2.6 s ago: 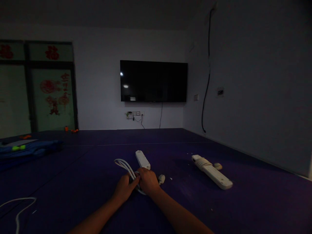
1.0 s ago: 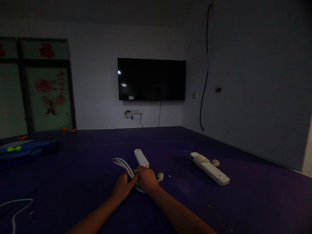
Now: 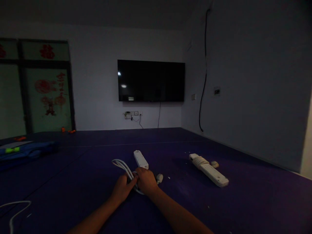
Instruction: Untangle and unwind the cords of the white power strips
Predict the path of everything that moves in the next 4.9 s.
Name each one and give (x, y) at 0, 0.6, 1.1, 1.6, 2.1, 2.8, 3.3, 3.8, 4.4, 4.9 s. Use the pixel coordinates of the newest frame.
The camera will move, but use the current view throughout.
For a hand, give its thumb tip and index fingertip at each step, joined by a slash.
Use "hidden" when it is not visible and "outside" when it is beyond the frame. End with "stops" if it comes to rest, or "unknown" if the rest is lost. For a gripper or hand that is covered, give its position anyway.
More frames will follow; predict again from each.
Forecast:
right hand: (135, 175)/(135, 175) (135, 175)/(135, 175) (135, 176)/(136, 176) (135, 176)/(136, 176) (135, 175)/(135, 175) (136, 175)/(136, 176) (136, 175)/(136, 176) (136, 174)/(137, 176) (139, 169)/(140, 171) (138, 169)/(139, 172)

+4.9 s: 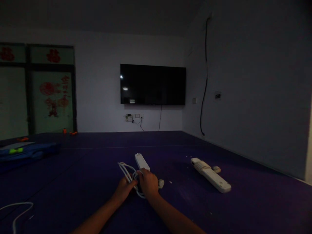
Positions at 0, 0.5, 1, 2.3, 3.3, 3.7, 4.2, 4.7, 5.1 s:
left hand: (137, 181)/(136, 180) (137, 177)/(138, 175) (137, 178)/(137, 174) (140, 183)/(138, 171) (140, 181)/(139, 174) (140, 183)/(138, 172) (141, 185)/(138, 171) (143, 190)/(139, 168) (143, 192)/(138, 169)
right hand: (140, 172)/(141, 175) (138, 176)/(135, 168) (137, 180)/(132, 171) (139, 176)/(137, 173) (139, 179)/(134, 172) (139, 178)/(135, 172) (140, 178)/(135, 172) (144, 176)/(139, 173) (147, 169)/(145, 165)

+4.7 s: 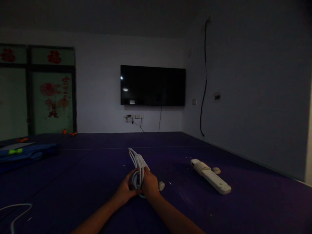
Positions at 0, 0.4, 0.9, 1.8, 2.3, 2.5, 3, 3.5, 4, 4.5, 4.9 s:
left hand: (142, 192)/(138, 169) (142, 193)/(137, 170) (142, 191)/(137, 170) (141, 185)/(133, 168) (140, 184)/(133, 169) (139, 189)/(136, 169) (140, 189)/(143, 182) (128, 174)/(127, 165) (138, 185)/(130, 168) (137, 183)/(125, 163) (140, 186)/(126, 163)
right hand: (144, 178)/(139, 174) (147, 170)/(144, 166) (147, 169)/(145, 165) (145, 168)/(144, 168) (146, 167)/(146, 167) (143, 169)/(142, 169) (141, 173)/(139, 172) (144, 170)/(142, 168) (143, 170)/(141, 169) (140, 174)/(137, 170) (147, 166)/(145, 164)

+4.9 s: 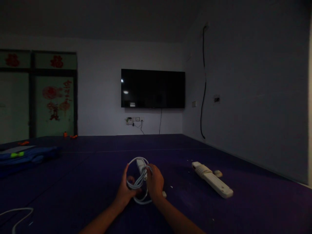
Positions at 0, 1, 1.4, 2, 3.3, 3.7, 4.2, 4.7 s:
white power strip with blue sockets and white cord: (143, 170) (143, 172) (145, 176) (145, 177) (145, 177) (144, 177) (144, 176) (146, 170)
left hand: (141, 189)/(126, 166) (142, 188)/(133, 169) (149, 197)/(147, 178) (143, 186)/(139, 176) (136, 185)/(134, 174) (135, 188)/(134, 177) (135, 185)/(131, 174) (137, 185)/(127, 173)
right hand: (148, 169)/(145, 167) (153, 168)/(152, 169) (154, 168)/(153, 170) unknown

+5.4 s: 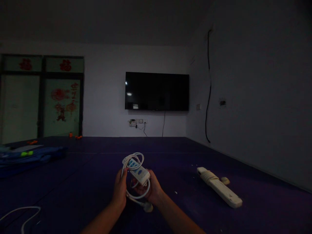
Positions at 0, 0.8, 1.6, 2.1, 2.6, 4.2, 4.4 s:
white power strip with blue sockets and white cord: (136, 170) (102, 183) (77, 192) (75, 190) (77, 185) stops
off-white power strip with wrapped beige cord: (219, 187) (219, 187) (219, 187) (219, 187) (219, 187) (145, 191) (143, 193)
left hand: (127, 168)/(128, 169) (103, 178)/(106, 169) (80, 184)/(80, 179) (78, 185)/(83, 178) (98, 166)/(98, 158) (139, 185)/(143, 185) (141, 184)/(146, 184)
right hand: (146, 171)/(137, 176) (133, 183)/(129, 190) (144, 178)/(134, 190) (141, 179)/(133, 191) (181, 168)/(183, 162) unknown

